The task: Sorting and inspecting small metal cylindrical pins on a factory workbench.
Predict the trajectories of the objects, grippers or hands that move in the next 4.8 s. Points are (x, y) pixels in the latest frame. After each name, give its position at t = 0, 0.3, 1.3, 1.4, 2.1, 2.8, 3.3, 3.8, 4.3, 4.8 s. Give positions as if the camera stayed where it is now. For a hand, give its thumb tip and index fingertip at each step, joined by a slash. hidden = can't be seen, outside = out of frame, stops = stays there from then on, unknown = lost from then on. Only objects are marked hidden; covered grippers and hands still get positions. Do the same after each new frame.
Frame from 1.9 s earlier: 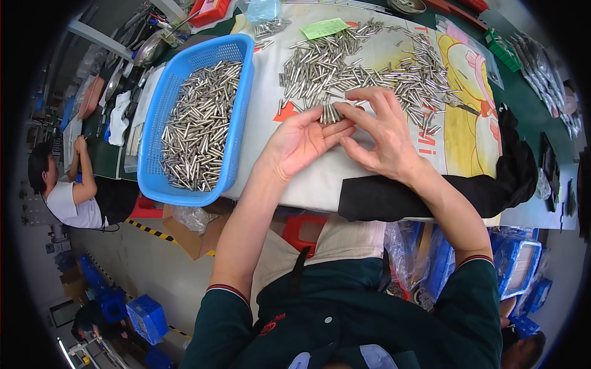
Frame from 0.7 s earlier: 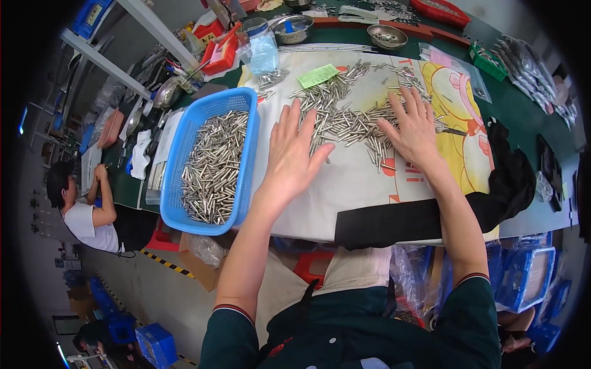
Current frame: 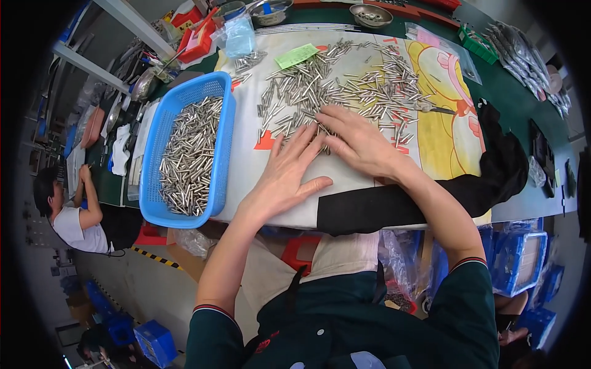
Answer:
left hand: (327, 182)/(317, 132) (267, 158)/(266, 151) (287, 158)/(279, 147) (295, 155)/(283, 143) (288, 152)/(284, 147) (269, 155)/(269, 150) (268, 156)/(269, 150) (266, 155)/(269, 150) (264, 157)/(268, 147) (310, 116)/(310, 109)
right hand: (324, 142)/(321, 115) (355, 115)/(355, 110) (302, 137)/(302, 132) (302, 138)/(301, 133) (337, 144)/(338, 140) (384, 149)/(384, 144) (396, 139)/(399, 136) (393, 136)/(397, 134) (387, 132)/(386, 132) (326, 118)/(325, 110)

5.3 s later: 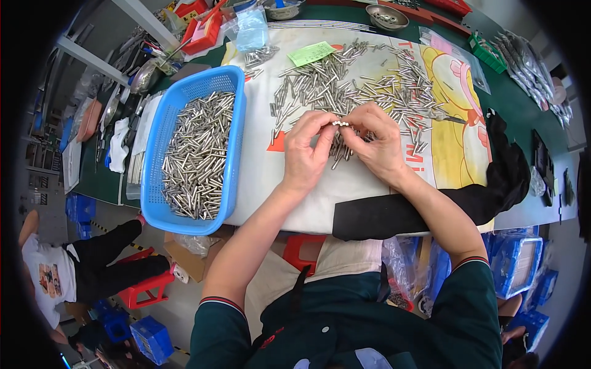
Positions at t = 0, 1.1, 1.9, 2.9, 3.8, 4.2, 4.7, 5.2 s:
bunch of metal pins: (340, 124) (339, 123) (338, 135) (338, 131) (340, 143) (339, 140) (335, 137) (325, 148)
left hand: (329, 127)/(332, 118) (331, 129)/(333, 120) (329, 134)/(335, 133) (334, 137)/(338, 127) (329, 134)/(340, 142) (325, 133)/(340, 141) (322, 130)/(338, 135) (317, 144)/(333, 150)
right hand: (341, 131)/(340, 122) (342, 131)/(346, 128) (340, 140)/(345, 139) (340, 137)/(343, 131) (345, 138)/(354, 147) (344, 131)/(349, 136) (347, 147)/(346, 135) (362, 141)/(360, 134)

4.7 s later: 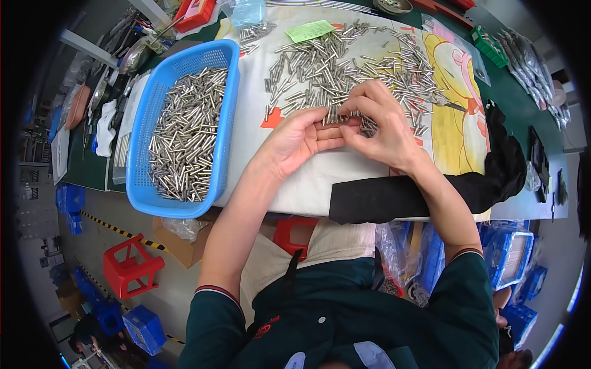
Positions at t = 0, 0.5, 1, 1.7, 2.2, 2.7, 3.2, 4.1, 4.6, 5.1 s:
small metal snips: (447, 103) (447, 103) (447, 103) (445, 103) (460, 160) (409, 190) (405, 193) (398, 193) (424, 180) (441, 95)
bunch of metal pins: (333, 114) (324, 124) hidden hidden hidden hidden hidden hidden hidden hidden
single metal pin: hidden hidden (339, 141) (354, 193) (346, 192) (352, 192) (353, 193) (355, 195) (353, 192) (305, 184)
left hand: (320, 107)/(337, 112) (316, 120)/(332, 126) (308, 157)/(307, 129) (342, 196)/(343, 192) (335, 196)/(336, 192) (340, 196)/(342, 192) unknown
right hand: (347, 124)/(346, 112) (364, 118)/(363, 109) (348, 142)/(344, 134) (440, 104)/(441, 96) (495, 154)/(479, 149) (441, 149)/(419, 191) (437, 152)/(413, 194) (423, 164)/(405, 203) (456, 156)/(432, 188) (446, 77)/(449, 80)

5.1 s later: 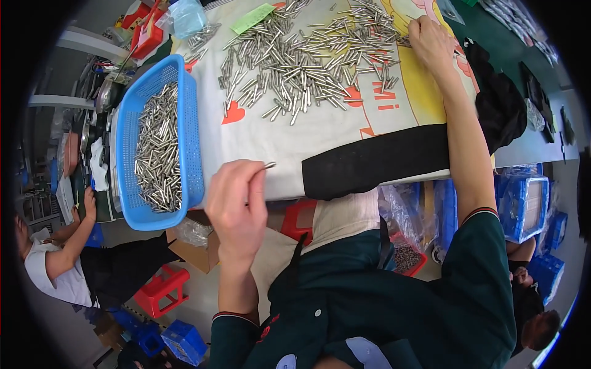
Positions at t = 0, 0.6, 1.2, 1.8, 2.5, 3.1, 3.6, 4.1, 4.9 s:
small metal snips: (411, 42) (427, 48) stops
left hand: (255, 170)/(256, 167) (156, 160)/(148, 152) (272, 112)/(272, 102) (303, 96)/(302, 93) (332, 103)/(335, 96) (292, 104)/(294, 96) (321, 95)/(321, 91) (327, 84)/(326, 81) (302, 125)/(305, 121)
right hand: (411, 22)/(417, 25) (392, 80)/(400, 81) (321, 91)/(317, 86) (342, 87)/(339, 83) (345, 58)/(350, 55) (344, 87)/(345, 86) (362, 92)/(366, 86) (355, 113)/(356, 112) (350, 87)/(353, 85)

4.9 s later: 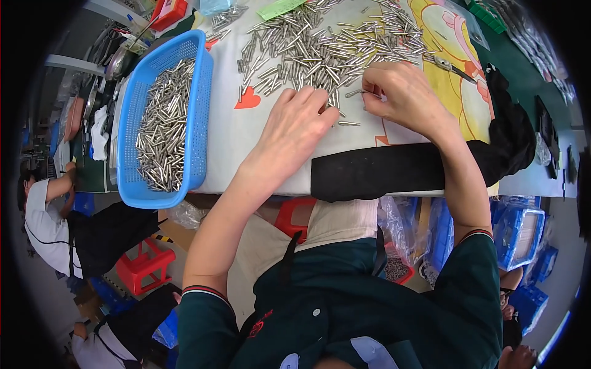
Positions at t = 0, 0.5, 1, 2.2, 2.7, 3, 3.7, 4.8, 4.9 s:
bunch of metal pins: hidden hidden hidden (307, 93) (304, 90) (306, 91) (310, 109) (310, 119) (310, 119)
left hand: (318, 123)/(323, 119) (298, 142)/(301, 137) (263, 145)/(271, 133) (297, 97)/(297, 86) (296, 97)/(296, 84) (297, 96)/(298, 84) (296, 102)/(310, 104) (296, 111)/(314, 113) (296, 111)/(314, 113)
right hand: (373, 94)/(376, 91) (371, 75)/(372, 69) (350, 78)/(352, 74) (311, 100)/(308, 89) (309, 96)/(304, 87) (310, 98)/(307, 89) (314, 105)/(319, 111) (308, 110)/(327, 117) (307, 110)/(328, 116)

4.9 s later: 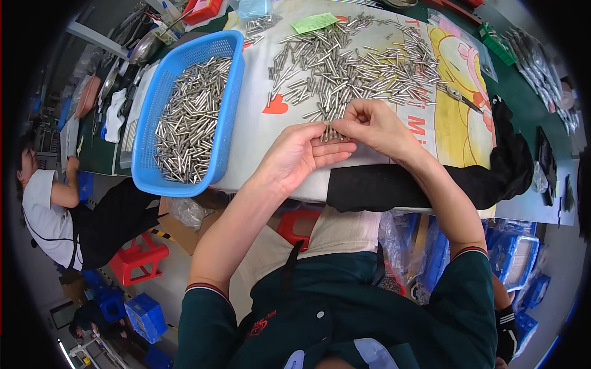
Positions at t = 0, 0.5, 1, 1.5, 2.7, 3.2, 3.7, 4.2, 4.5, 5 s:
bunch of metal pins: hidden hidden hidden hidden (318, 137) (319, 137) (320, 137) (332, 130) (339, 126) (346, 124)
left hand: (320, 124)/(336, 127) (313, 123)/(329, 125) (175, 101)/(171, 93) (329, 132)/(326, 127) (313, 148)/(320, 140) unknown
right hand: (330, 124)/(347, 132) (332, 113)/(350, 125) (343, 101)/(362, 113) (350, 104)/(371, 113) (380, 119)/(377, 114) (371, 125)/(366, 119) (359, 122)/(364, 118) (350, 118)/(352, 116) (353, 125)/(351, 119) (351, 133)/(352, 125)

